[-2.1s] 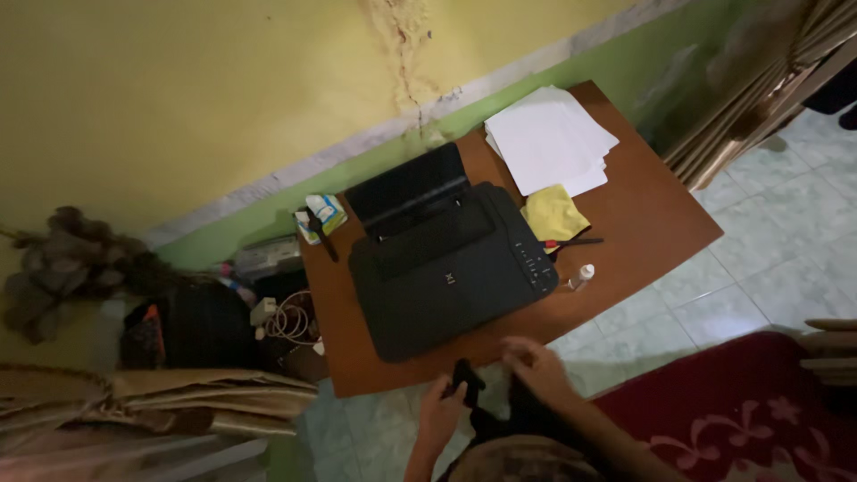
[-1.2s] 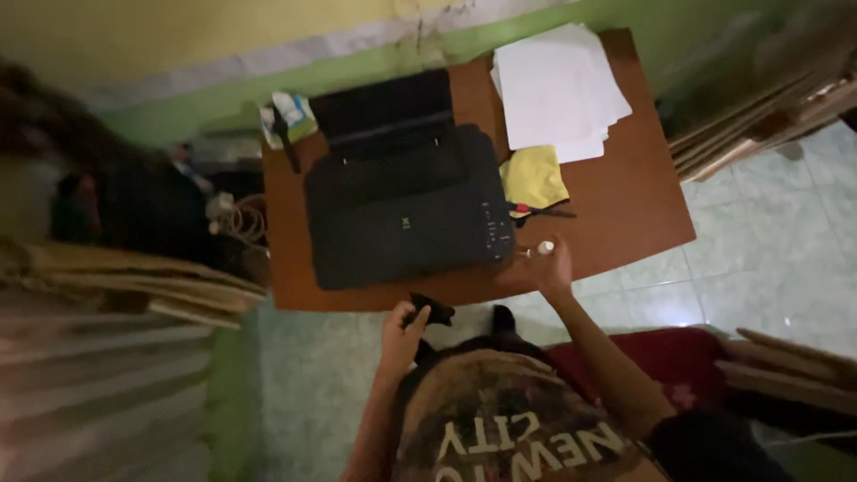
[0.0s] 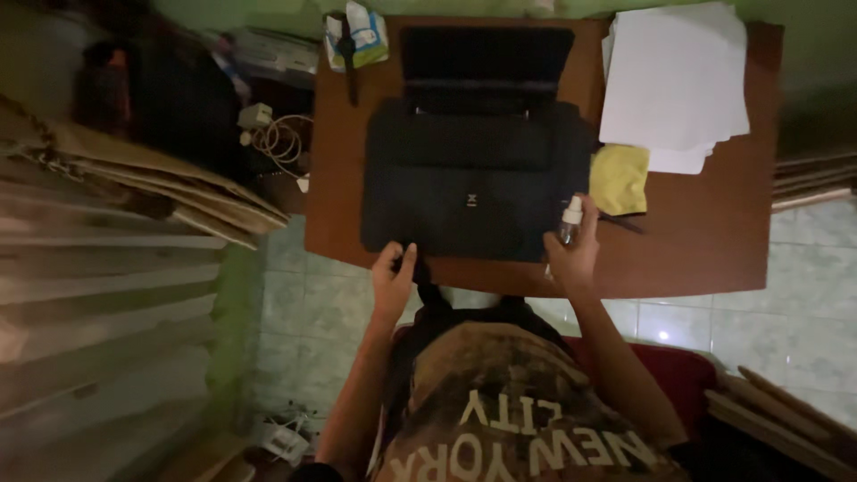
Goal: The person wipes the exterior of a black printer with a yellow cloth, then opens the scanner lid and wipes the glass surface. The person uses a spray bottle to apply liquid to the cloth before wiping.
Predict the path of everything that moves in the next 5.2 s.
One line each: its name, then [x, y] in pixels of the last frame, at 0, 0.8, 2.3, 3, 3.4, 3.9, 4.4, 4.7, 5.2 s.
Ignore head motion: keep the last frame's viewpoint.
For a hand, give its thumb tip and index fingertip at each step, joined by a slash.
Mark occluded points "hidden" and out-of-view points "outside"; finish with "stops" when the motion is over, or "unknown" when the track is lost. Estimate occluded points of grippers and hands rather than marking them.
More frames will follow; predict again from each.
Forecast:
small clear spray bottle: [568, 228] [622, 236] [565, 276] [573, 299] [611, 298] [599, 324] [659, 278] [687, 266] [683, 265]
small black cloth: [412, 269] [383, 264] [376, 271] [390, 268] [392, 269] [410, 261] [470, 251] [505, 257] [565, 258]
left hand: [413, 246]/[401, 264] [377, 246]/[366, 265] [368, 255]/[364, 271] [388, 249]/[377, 267] [391, 250]/[382, 267] [417, 239]/[403, 254] [494, 231]/[478, 249] [545, 245]/[532, 260] [609, 276]/[589, 279]
right hand: [552, 235]/[580, 196] [607, 228]/[661, 216] [548, 275]/[585, 251] [559, 294]/[596, 279] [599, 288]/[647, 282] [583, 319]/[623, 304] [647, 269]/[692, 251] [673, 268]/[722, 245] [673, 261]/[684, 254]

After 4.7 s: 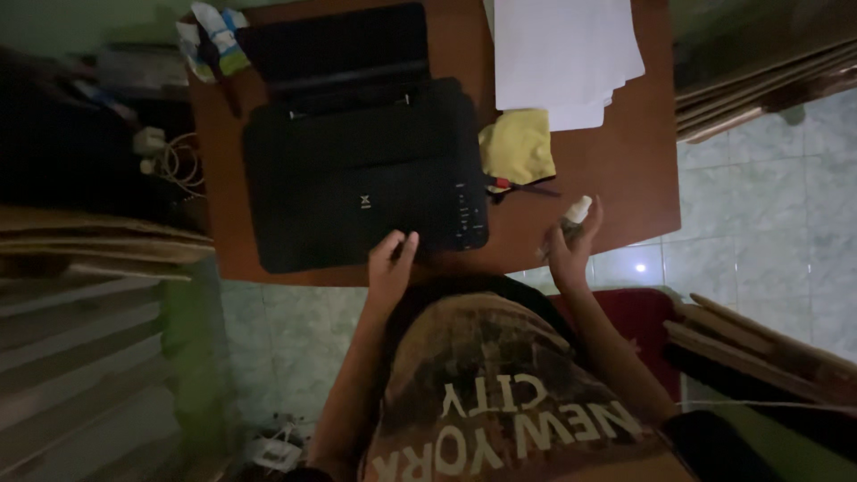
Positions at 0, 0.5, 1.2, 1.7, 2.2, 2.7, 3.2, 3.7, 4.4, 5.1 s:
yellow cloth with gray backing: [518, 147] [518, 147] [518, 147] [518, 147] [518, 147] [514, 143] [519, 140] [537, 122] [465, 233] [388, 315]
small black cloth: [400, 249] [459, 238] [539, 222] [542, 214] [533, 213] [537, 224] stops
left hand: [415, 236]/[407, 254] [480, 255]/[464, 262] [551, 234]/[538, 236] [558, 223]/[545, 226] [557, 236]/[555, 226] [491, 238]/[492, 227] [458, 249]/[459, 237] [450, 255]/[453, 243] [431, 266]/[409, 228] [377, 322]/[364, 318]
right hand: [556, 229]/[594, 197] [562, 219]/[573, 210] [562, 222]/[571, 214] [564, 243]/[590, 217] [608, 191]/[615, 179] [528, 149]/[554, 147] [540, 127]/[546, 132] [565, 109]/[567, 111] [500, 234]/[496, 213] [426, 305]/[427, 273]

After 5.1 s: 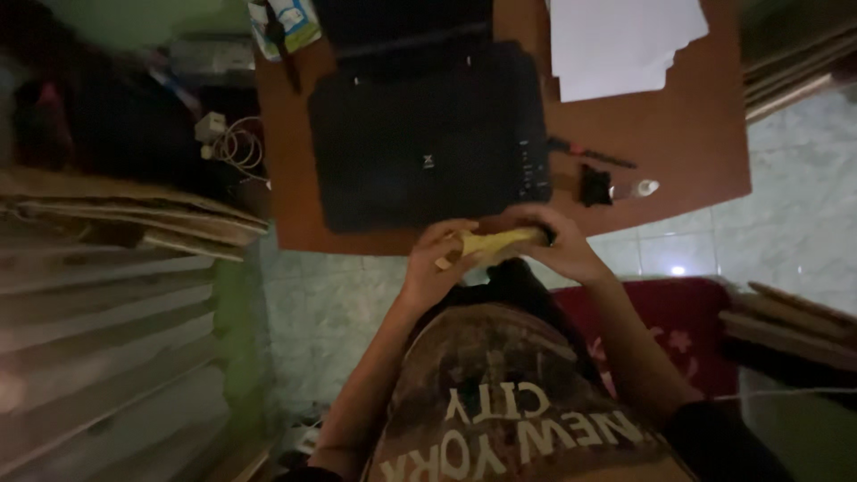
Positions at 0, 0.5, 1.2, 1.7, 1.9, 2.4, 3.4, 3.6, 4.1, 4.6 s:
yellow cloth with gray backing: [493, 245] [449, 297] [456, 303] [452, 325] [460, 302] [488, 268] [539, 199] [540, 195] [523, 190] [522, 193]
left hand: [477, 256]/[464, 253] [431, 291]/[421, 294] [430, 311]/[428, 293] [431, 316]/[430, 313] [440, 311]/[440, 299] [468, 238]/[469, 231] [477, 231]/[452, 180] [474, 232]/[450, 180] [475, 238]/[452, 182] [476, 241]/[453, 183]
right hand: [517, 247]/[516, 217] [501, 263]/[478, 249] [488, 271]/[478, 261] [490, 284]/[479, 275] [493, 281]/[482, 245] [513, 260]/[497, 240] [547, 250]/[536, 205] [546, 228]/[552, 202] [511, 228]/[516, 200] [497, 244]/[492, 193]

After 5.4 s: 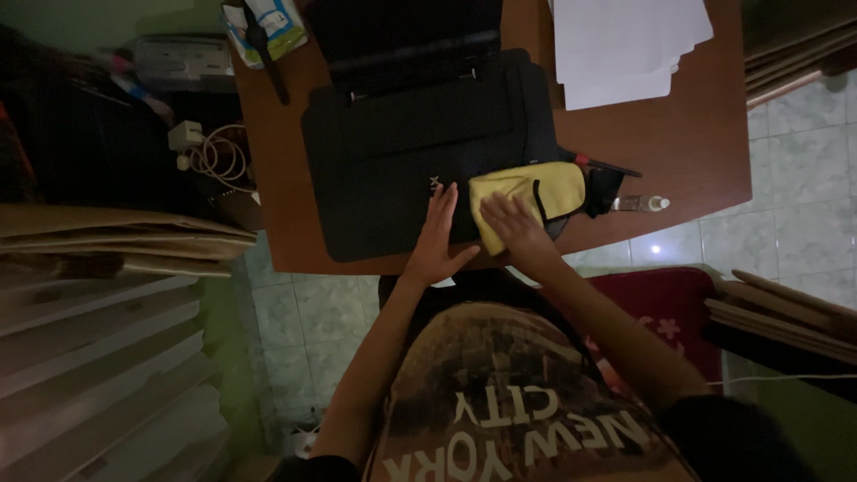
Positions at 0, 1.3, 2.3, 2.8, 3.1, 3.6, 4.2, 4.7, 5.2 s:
yellow cloth with gray backing: [526, 199] [512, 182] [509, 186] [506, 144] [495, 137] [483, 217] [474, 216] [465, 219] [459, 198]
left hand: [481, 248]/[455, 190] [500, 245]/[496, 212] [505, 233]/[496, 197] [416, 164]/[416, 154] [372, 166]/[368, 151] [371, 225]/[369, 216] [396, 225]/[398, 224] [402, 221]/[407, 223] [375, 184]/[382, 185]
right hand: [490, 252]/[484, 209] [549, 175]/[560, 162] [557, 186]/[546, 178] [589, 126]/[577, 118] [635, 117]/[623, 103] [573, 211]/[561, 209] [539, 215]/[552, 203] [486, 175]/[492, 153] [551, 130]/[545, 139]

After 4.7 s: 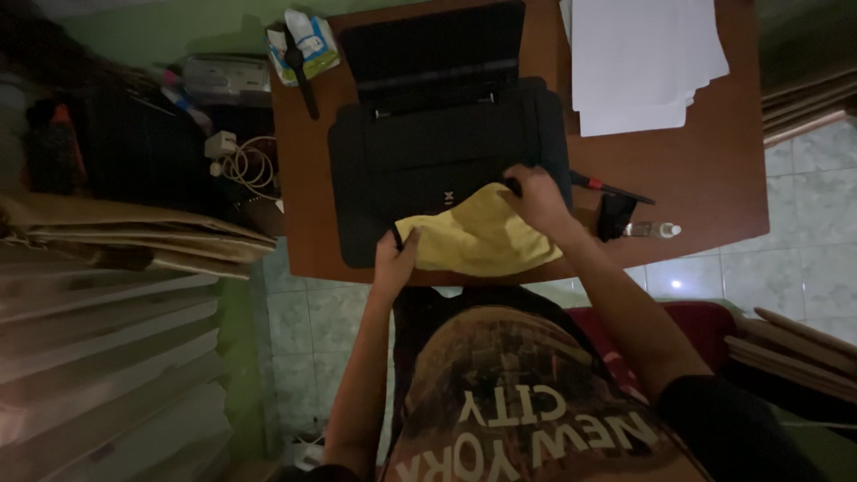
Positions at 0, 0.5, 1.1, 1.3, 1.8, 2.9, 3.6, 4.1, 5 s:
yellow cloth with gray backing: [478, 234] [474, 213] [483, 192] [478, 213] [477, 192] [492, 189] [511, 211] [512, 230] [523, 189]
left hand: [417, 232]/[421, 235] [395, 195]/[401, 196] [394, 263]/[407, 238] [399, 276]/[399, 258] [400, 182]/[384, 172] [481, 219]/[476, 213] [491, 253]/[509, 222] [514, 275]/[536, 255] [473, 228]/[460, 190]
right hand: [501, 193]/[507, 172] [566, 153]/[560, 160] [577, 244]/[575, 233] [572, 265]/[573, 251] [545, 155]/[558, 141] [519, 193]/[508, 185] [549, 209]/[527, 208] [540, 216]/[518, 220] [541, 234]/[536, 186]

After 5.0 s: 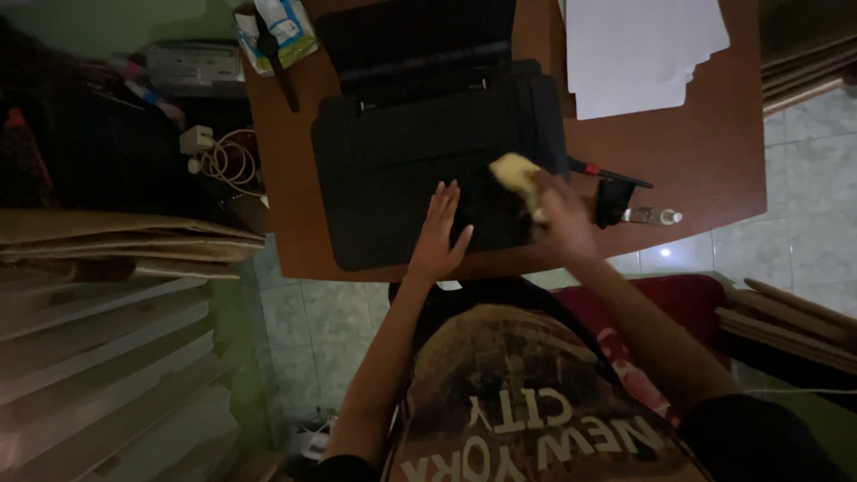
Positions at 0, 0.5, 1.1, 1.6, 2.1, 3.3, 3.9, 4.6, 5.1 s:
yellow cloth with gray backing: [521, 183] [521, 197] [508, 175] [523, 218] [502, 178] [446, 202] [407, 140] [431, 188] [413, 127]
left hand: [471, 227]/[456, 188] [472, 231]/[454, 189] [476, 234]/[456, 190] [473, 233]/[454, 189] [470, 235]/[442, 185] [370, 235]/[345, 206] [369, 214]/[379, 196] [406, 223]/[393, 194] [409, 224]/[395, 196]
right hand: [541, 229]/[535, 180] [516, 228]/[513, 200] [506, 202]/[487, 168] [526, 256]/[505, 222] [501, 207]/[480, 175] [450, 223]/[425, 211] [408, 168]/[379, 149] [436, 211]/[416, 194] [414, 154]/[381, 124]

